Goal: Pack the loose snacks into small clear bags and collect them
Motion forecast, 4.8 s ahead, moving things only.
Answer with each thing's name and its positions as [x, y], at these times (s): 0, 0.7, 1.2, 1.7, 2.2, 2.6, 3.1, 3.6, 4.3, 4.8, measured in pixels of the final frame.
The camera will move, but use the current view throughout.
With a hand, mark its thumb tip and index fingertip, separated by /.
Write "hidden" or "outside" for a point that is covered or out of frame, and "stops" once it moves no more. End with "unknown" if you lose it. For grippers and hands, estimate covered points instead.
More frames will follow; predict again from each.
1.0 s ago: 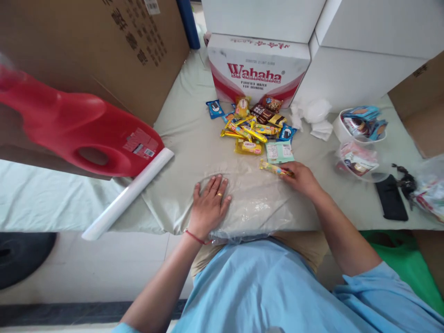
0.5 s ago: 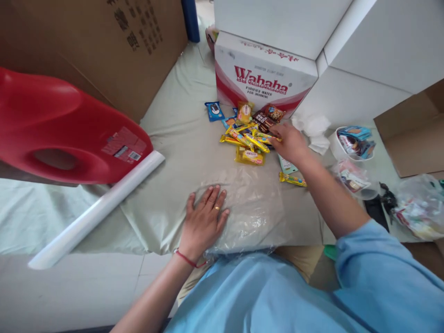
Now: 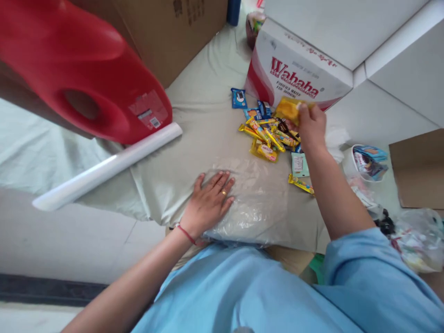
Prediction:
yellow cake packet: [289, 110] [255, 199] [244, 196] [251, 201] [251, 201] [251, 201] [251, 201] [241, 200] [245, 196] [250, 194]
clear plastic wrap: [250, 205] [248, 214] [242, 216] [246, 214] [251, 210] [248, 193] [254, 196] [243, 192] [254, 199] [258, 197]
left hand: [233, 197]/[235, 180] [234, 197]/[237, 178] [234, 196]/[236, 176] [207, 226]/[226, 211] [218, 211]/[222, 209] [212, 184]/[207, 189] [225, 203]/[235, 197] [228, 190]/[222, 173] [239, 191]/[239, 193] [243, 211]/[250, 191]
right hand: [297, 102]/[289, 106] [266, 201]/[251, 189] [249, 206]/[246, 189] [275, 243]/[267, 233] [283, 198]/[280, 201] [282, 189]/[279, 189] [243, 174]/[249, 168] [244, 189]/[233, 188] [240, 220]/[227, 207] [276, 204]/[276, 202]

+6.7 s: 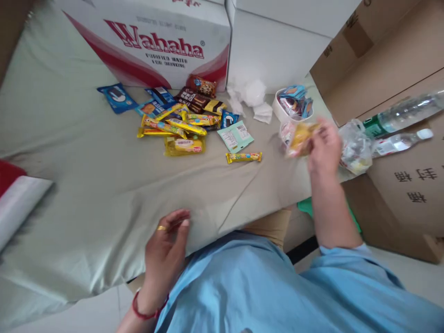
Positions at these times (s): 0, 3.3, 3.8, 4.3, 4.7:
yellow cake packet: [301, 139] [310, 142] [290, 106] stops
clear plastic wrap: [301, 139] [310, 141] [290, 106] stops
clear plastic wrap: [235, 102] [235, 102] [235, 102] [235, 100] [208, 161]
clear plastic tub of snacks: [290, 137] [298, 141] [283, 109] stops
right hand: [311, 128]/[314, 119] [313, 163]/[313, 150] [289, 126]/[287, 114] [239, 108]/[239, 108] [205, 171]/[214, 171]

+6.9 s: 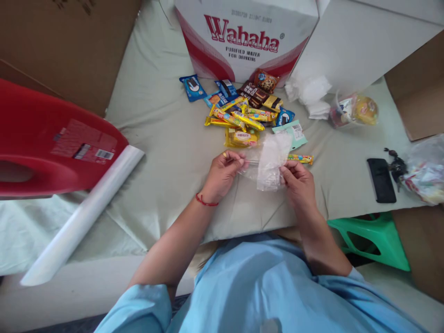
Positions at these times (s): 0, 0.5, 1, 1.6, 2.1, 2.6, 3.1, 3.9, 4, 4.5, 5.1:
clear plastic wrap: [271, 163] [252, 169] [255, 175] [256, 173] [253, 180] [264, 186] [269, 186] [270, 175] [263, 174] [261, 181] [257, 187]
left hand: [247, 162]/[238, 162] [241, 174]/[242, 158] [253, 162]/[248, 162] [242, 150]/[247, 158] [244, 153]/[258, 161] [244, 160]/[256, 150] [243, 169]/[247, 159] [247, 154]/[236, 158] [243, 152]/[234, 157] [214, 162]/[209, 155] [238, 175]/[224, 174]
right hand: [279, 167]/[280, 168] [256, 184]/[259, 180] [269, 161]/[273, 156] [284, 166]/[287, 165] [256, 171]/[259, 171] [288, 178]/[289, 176] [306, 179]/[305, 178] [285, 174]/[287, 165] [275, 179]/[281, 174] [311, 182]/[310, 183] [297, 176]/[290, 185]

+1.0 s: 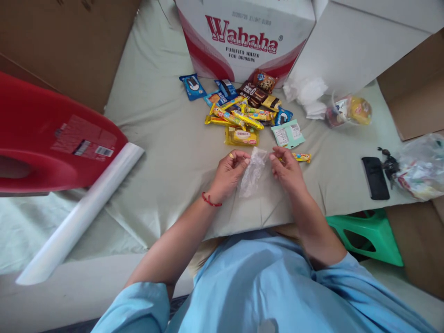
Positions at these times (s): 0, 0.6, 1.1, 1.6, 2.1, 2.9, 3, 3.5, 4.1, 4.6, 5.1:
clear plastic wrap: [255, 172] [256, 171] [254, 177] [264, 183] [269, 183] [269, 172] [263, 171] [262, 178] [258, 185] [248, 196] [259, 191]
left hand: [254, 159]/[248, 160] [243, 147]/[248, 155] [245, 150]/[259, 158] [245, 157]/[256, 148] [243, 166]/[247, 157] [247, 151]/[237, 155] [244, 149]/[234, 154] [215, 159]/[210, 153] [238, 172]/[225, 172] [218, 231]/[207, 229] [241, 197]/[240, 189]
right hand: [268, 158]/[272, 154] [283, 164]/[286, 163] [256, 167]/[259, 169] [287, 175]/[288, 173] [305, 175]/[304, 174] [285, 171]/[286, 163] [275, 176]/[280, 172] [310, 179]/[308, 180] [296, 173]/[289, 183] [290, 174]/[286, 184] [293, 171]/[286, 181]

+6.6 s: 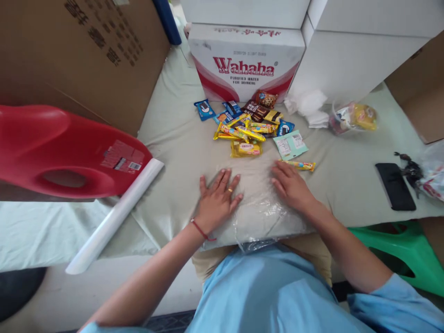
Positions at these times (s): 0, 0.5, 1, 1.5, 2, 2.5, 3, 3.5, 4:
yellow cake packet: [246, 149] [244, 149] [283, 141] [257, 187] [258, 194] [256, 192] stops
clear plastic wrap: [258, 208] [265, 207] [267, 203] [260, 208] [254, 207] [255, 201] [253, 187] [250, 183] [247, 182]
left hand: [240, 194]/[240, 176] [241, 211]/[235, 176] [237, 215]/[235, 177] [238, 216]/[235, 177] [231, 206]/[230, 177] [220, 218]/[232, 210] [221, 198]/[221, 205] [223, 214]/[232, 205] [241, 198]/[251, 187]
right hand: [271, 181]/[267, 172] [253, 155]/[248, 147] [288, 132]/[287, 143] [261, 196]/[253, 182] [267, 204]/[259, 191] [290, 219]/[280, 219] [278, 172]/[270, 171] [253, 165]/[248, 155] [247, 170]/[246, 170]

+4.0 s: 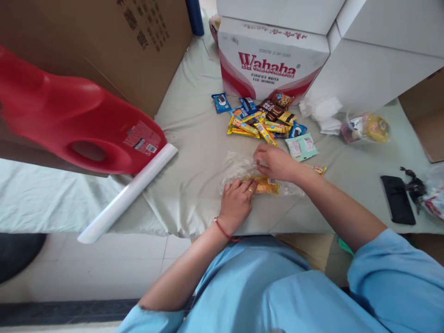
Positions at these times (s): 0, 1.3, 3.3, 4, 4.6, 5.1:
yellow cake packet: [262, 186] [259, 184] [392, 118] [377, 116] [360, 114] [360, 114]
clear plastic wrap: [255, 178] [274, 185] [392, 118] [377, 116] [360, 114] [360, 114]
clear plastic wrap: hidden hidden [325, 107] [323, 108] [311, 126] [281, 169]
left hand: [248, 192]/[259, 183] [260, 194]/[266, 188] [244, 196]/[242, 193] [212, 208]/[219, 208] [232, 192]/[237, 194] [279, 177]/[278, 171]
right hand: [257, 166]/[256, 166] [262, 206]/[252, 204] [410, 111]/[430, 92] [332, 96]/[330, 96] [314, 130]/[320, 136] [286, 170]/[288, 178]

